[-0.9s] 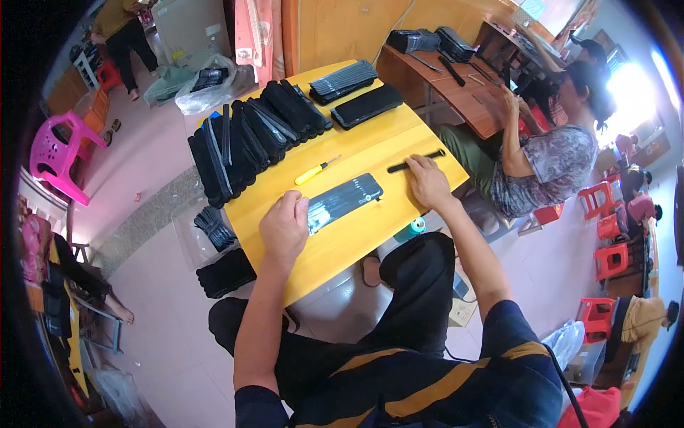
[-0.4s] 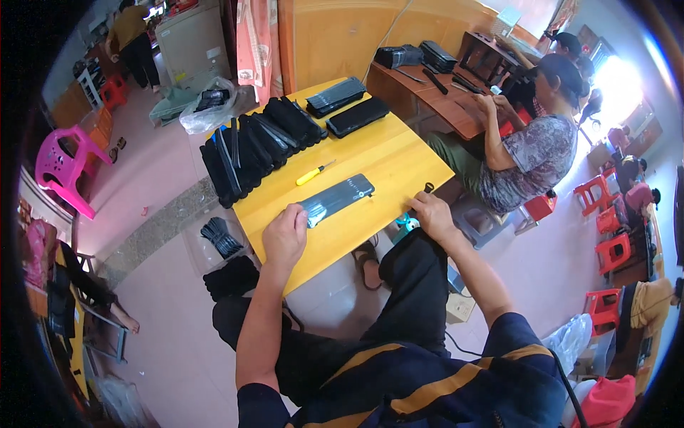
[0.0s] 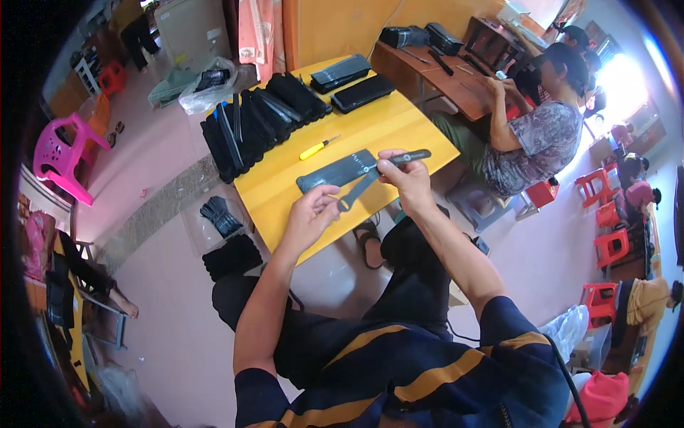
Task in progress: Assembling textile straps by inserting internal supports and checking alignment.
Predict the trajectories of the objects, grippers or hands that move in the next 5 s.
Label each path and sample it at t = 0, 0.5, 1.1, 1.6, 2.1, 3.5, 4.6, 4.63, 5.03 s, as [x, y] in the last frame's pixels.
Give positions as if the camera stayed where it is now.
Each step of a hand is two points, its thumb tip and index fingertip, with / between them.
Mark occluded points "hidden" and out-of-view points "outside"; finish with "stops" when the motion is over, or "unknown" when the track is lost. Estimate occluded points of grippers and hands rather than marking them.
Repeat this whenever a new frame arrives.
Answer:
black strap with white logo: [375, 173] [358, 179] [348, 189] stops
left hand: [338, 202]/[336, 194] [326, 204]/[326, 211] [312, 214]/[311, 225] [310, 214]/[306, 224] [310, 210]/[305, 221] stops
right hand: [381, 163]/[381, 155] [364, 168]/[364, 162] [379, 170]/[379, 173] [381, 170]/[385, 174] stops

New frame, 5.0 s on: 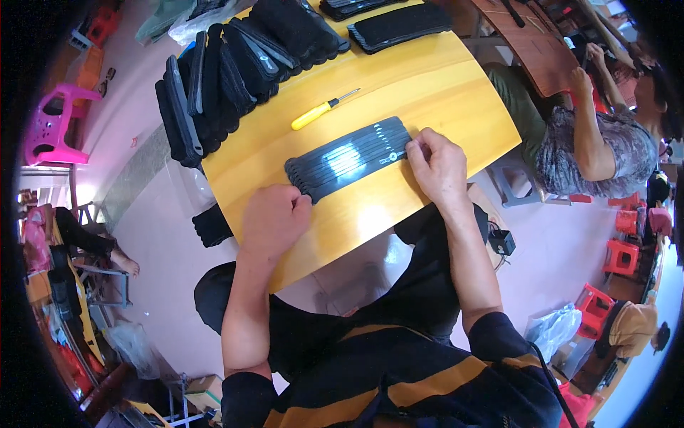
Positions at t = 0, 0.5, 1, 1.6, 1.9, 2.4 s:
left hand: [304, 200]/[295, 208] [302, 196]/[288, 204] [324, 160]/[326, 141] [316, 161]/[317, 142] [350, 124]/[350, 100] [396, 46]/[386, 7]
right hand: [412, 144]/[419, 148] [399, 138]/[417, 106] [342, 121]/[350, 86] [392, 97]/[411, 77] [438, 80]/[453, 66] [422, 95]/[419, 89]

